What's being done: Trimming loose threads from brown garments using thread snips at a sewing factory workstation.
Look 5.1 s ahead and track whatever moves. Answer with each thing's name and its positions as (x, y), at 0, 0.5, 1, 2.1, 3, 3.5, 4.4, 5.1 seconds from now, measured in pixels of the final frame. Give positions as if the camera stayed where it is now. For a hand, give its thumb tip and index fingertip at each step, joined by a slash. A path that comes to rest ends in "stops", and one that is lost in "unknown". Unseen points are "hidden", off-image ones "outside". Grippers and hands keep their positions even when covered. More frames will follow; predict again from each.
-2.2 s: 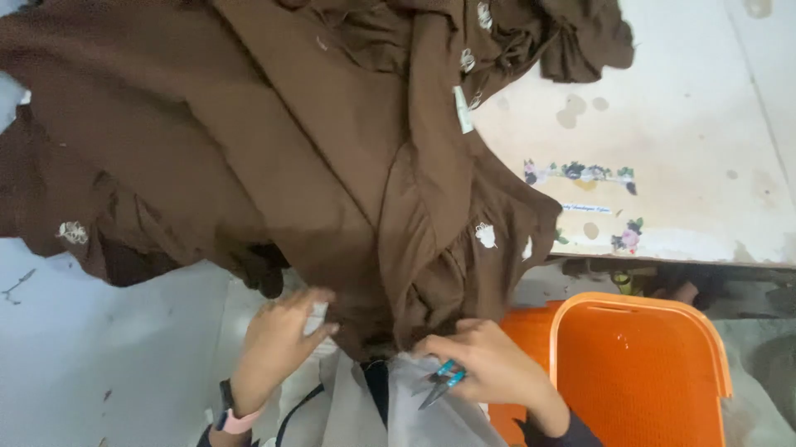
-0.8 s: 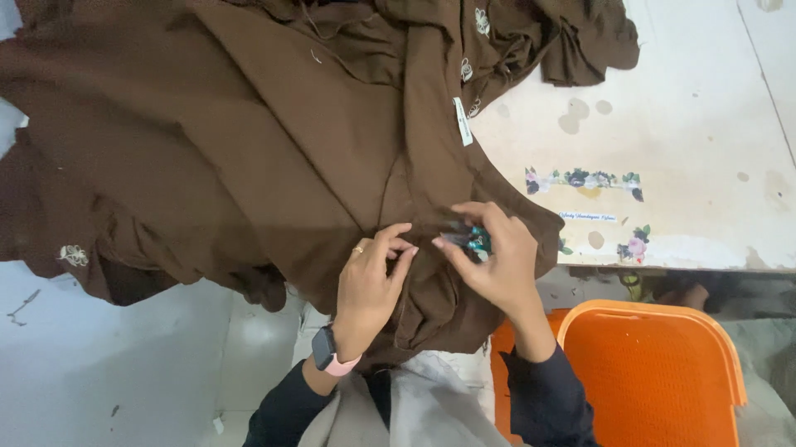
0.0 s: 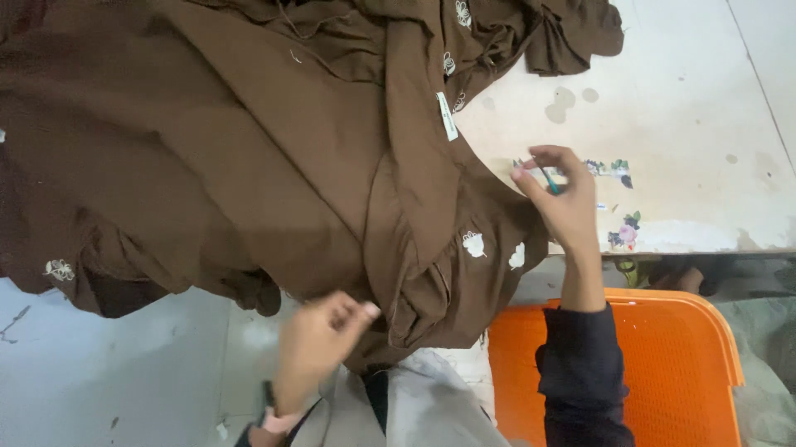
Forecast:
brown garment with white embroidered flowers: (305, 168) (333, 171) (289, 116) (276, 103) (260, 140) stops
teal thread snips: (549, 181) (740, 161) (644, 78) (586, 130) (516, 292) (498, 263) (455, 256) (432, 254)
left hand: (373, 309)/(355, 314) (182, 182)/(175, 186) (400, 57)/outside outside (468, 246)/(459, 244) (399, 233)/(389, 228) (386, 241)/(356, 208) (406, 263)/(393, 239)
right hand: (507, 174)/(525, 154) (647, 152)/(673, 155) (616, 77)/(619, 94) (550, 118)/(555, 107) (499, 250)/(479, 246) (476, 268)/(493, 244) (431, 262)/(439, 244) (419, 250)/(421, 245)

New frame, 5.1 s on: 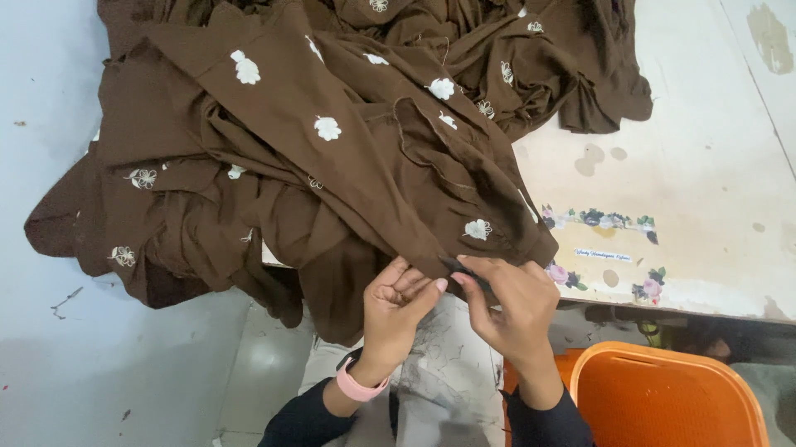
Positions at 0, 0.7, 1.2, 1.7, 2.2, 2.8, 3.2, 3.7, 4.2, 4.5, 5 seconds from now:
brown garment with white embroidered flowers: (330, 161) (330, 163) (329, 153) (339, 168) (316, 183) (322, 172) stops
teal thread snips: (470, 276) (474, 280) (528, 299) (605, 256) (400, 316) (409, 323) (444, 326) (406, 298) (397, 298) (399, 359) (414, 360)
left hand: (443, 282)/(433, 260) (440, 284)/(436, 262) (322, 209)/(319, 173) (261, 242)/(243, 203) (332, 315)/(305, 254) (360, 310)/(346, 251) (300, 283)/(265, 235) (356, 314)/(318, 246) (357, 315)/(329, 250) (359, 307)/(341, 249) (368, 293)/(336, 240)
right hand: (459, 271)/(461, 266) (439, 294)/(466, 256) (524, 300)/(527, 299) (603, 264)/(609, 247) (392, 300)/(363, 290) (414, 328)/(386, 322) (451, 332)/(430, 320) (400, 302)/(405, 290) (398, 301)/(391, 294) (384, 336)/(364, 330) (405, 331)/(382, 332)

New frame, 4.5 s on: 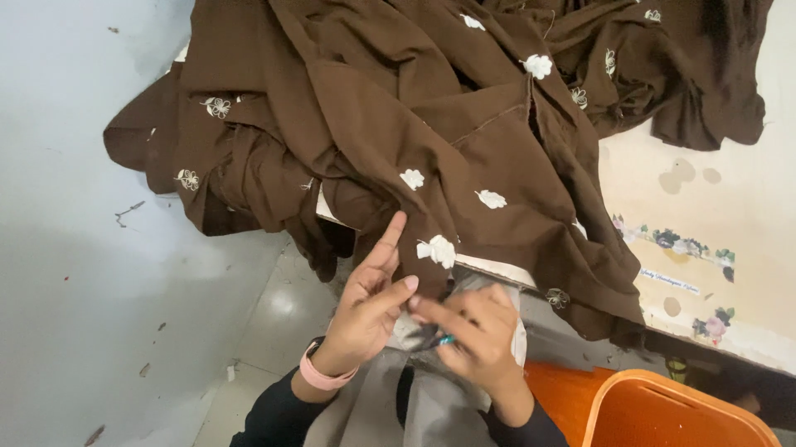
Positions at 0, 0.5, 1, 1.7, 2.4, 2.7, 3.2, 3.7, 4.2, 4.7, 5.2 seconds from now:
teal thread snips: (445, 339) (460, 344) (450, 301) (463, 322) (439, 308) (461, 319) (474, 340) (488, 334) (456, 295) (454, 296) (446, 299)
left hand: (413, 279)/(402, 217) (425, 266)/(400, 207) (424, 260)/(396, 204) (424, 293)/(360, 217) (428, 309)/(390, 237) (405, 284)/(398, 231) (411, 272)/(396, 219) (435, 297)/(398, 216) (442, 312)/(397, 220) (442, 307)/(403, 221) (446, 313)/(414, 224)
right hand: (434, 314)/(414, 302) (456, 313)/(432, 308) (444, 302)/(452, 291) (464, 306)/(448, 296) (448, 299)/(411, 282) (441, 311)/(425, 314) (454, 312)/(447, 321) (448, 339)/(477, 310) (472, 300)/(472, 290) (495, 301)/(466, 289) (481, 296)/(459, 292)

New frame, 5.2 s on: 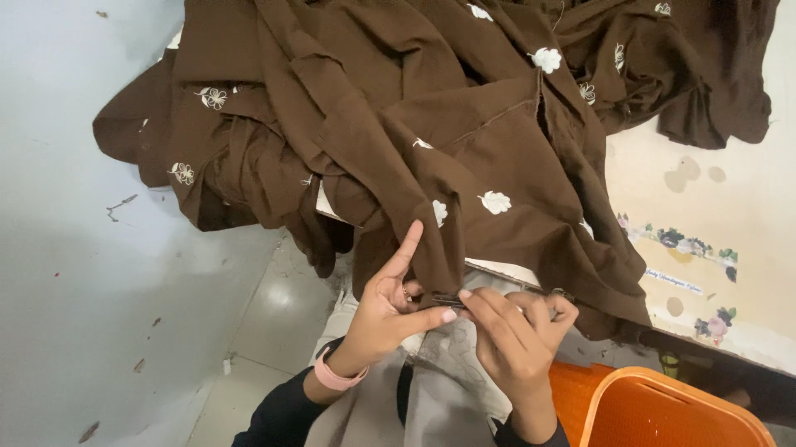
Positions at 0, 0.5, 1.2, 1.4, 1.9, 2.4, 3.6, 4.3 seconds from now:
teal thread snips: (453, 300) (469, 309) (494, 310) (498, 312) (459, 287) (456, 282) (465, 284) (462, 284)
left hand: (452, 314)/(419, 222) (448, 325)/(425, 229) (424, 296)/(403, 229) (403, 262)/(377, 211) (426, 284)/(379, 215) (427, 282)/(377, 211) (426, 280)/(373, 211) (421, 278)/(369, 210)
right hand: (489, 298)/(466, 294) (491, 312)/(465, 301) (465, 299)/(470, 304) (468, 303)/(470, 303) (463, 288)/(463, 282) (463, 278)/(459, 279) (453, 286)/(458, 281) (449, 283)/(448, 277)

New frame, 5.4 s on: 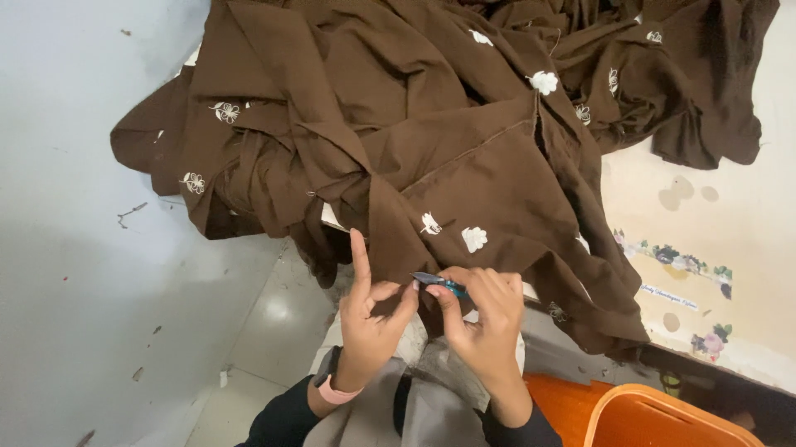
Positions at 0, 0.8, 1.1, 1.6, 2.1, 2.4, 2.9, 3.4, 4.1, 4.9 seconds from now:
brown garment with white embroidered flowers: (417, 151) (414, 150) (414, 154) (413, 175) (413, 178) (419, 150) (431, 150) (420, 156) stops
teal thread snips: (439, 284) (451, 309) (510, 304) (544, 296) (639, 274) (720, 201) (604, 288) (479, 278) (468, 333) (465, 288)
left hand: (409, 284)/(352, 231) (400, 289)/(334, 225) (345, 252)/(289, 189) (273, 291)/(311, 273) (265, 266)/(252, 290) (376, 115)/(343, 58) (357, 217)/(337, 211) (411, 273)/(377, 250) (410, 269)/(395, 292) (412, 282)/(365, 259)
right hand: (437, 281)/(440, 287) (424, 290)/(430, 273) (490, 289)/(482, 286) (532, 269)/(531, 280) (650, 272)/(646, 256) (736, 234)/(731, 191) (583, 255)/(585, 258) (459, 260)/(463, 259) (428, 328)/(433, 315) (461, 286)/(464, 282)

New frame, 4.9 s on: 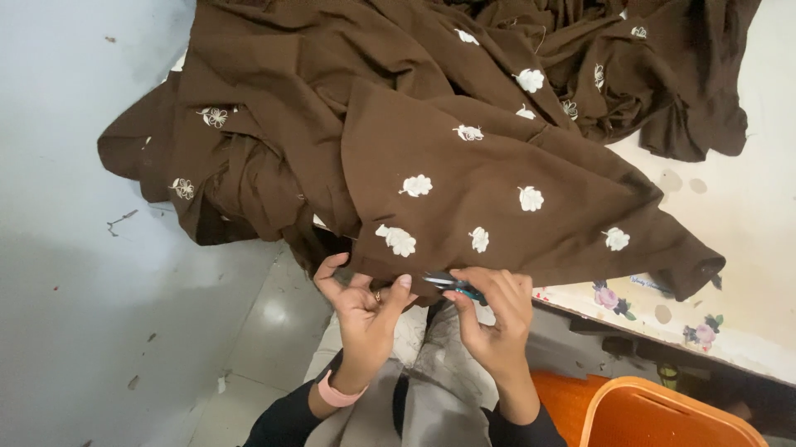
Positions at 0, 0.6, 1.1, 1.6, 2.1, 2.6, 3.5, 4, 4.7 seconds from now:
brown garment with white embroidered flowers: (408, 159) (407, 158) (411, 157) (401, 157) (406, 159) (401, 172) (398, 176) (401, 180) (407, 172)
teal thread snips: (455, 287) (481, 322) (544, 323) (513, 323) (487, 323) (450, 320) (449, 327) (431, 318) (576, 283)
left hand: (403, 282)/(354, 260) (398, 289)/(351, 274) (409, 286)/(385, 260) (354, 280)/(345, 249) (362, 280)/(345, 276) (377, 322)/(402, 327) (375, 341)/(397, 335) (377, 354)/(397, 345) (275, 242)/(246, 271)
right hand: (451, 285)/(454, 281) (461, 311)/(455, 307) (514, 318)/(506, 324) (511, 309)/(493, 286) (493, 274)/(466, 276) (429, 322)/(441, 308) (431, 331)/(437, 320) (417, 329)/(421, 315) (580, 287)/(563, 258)

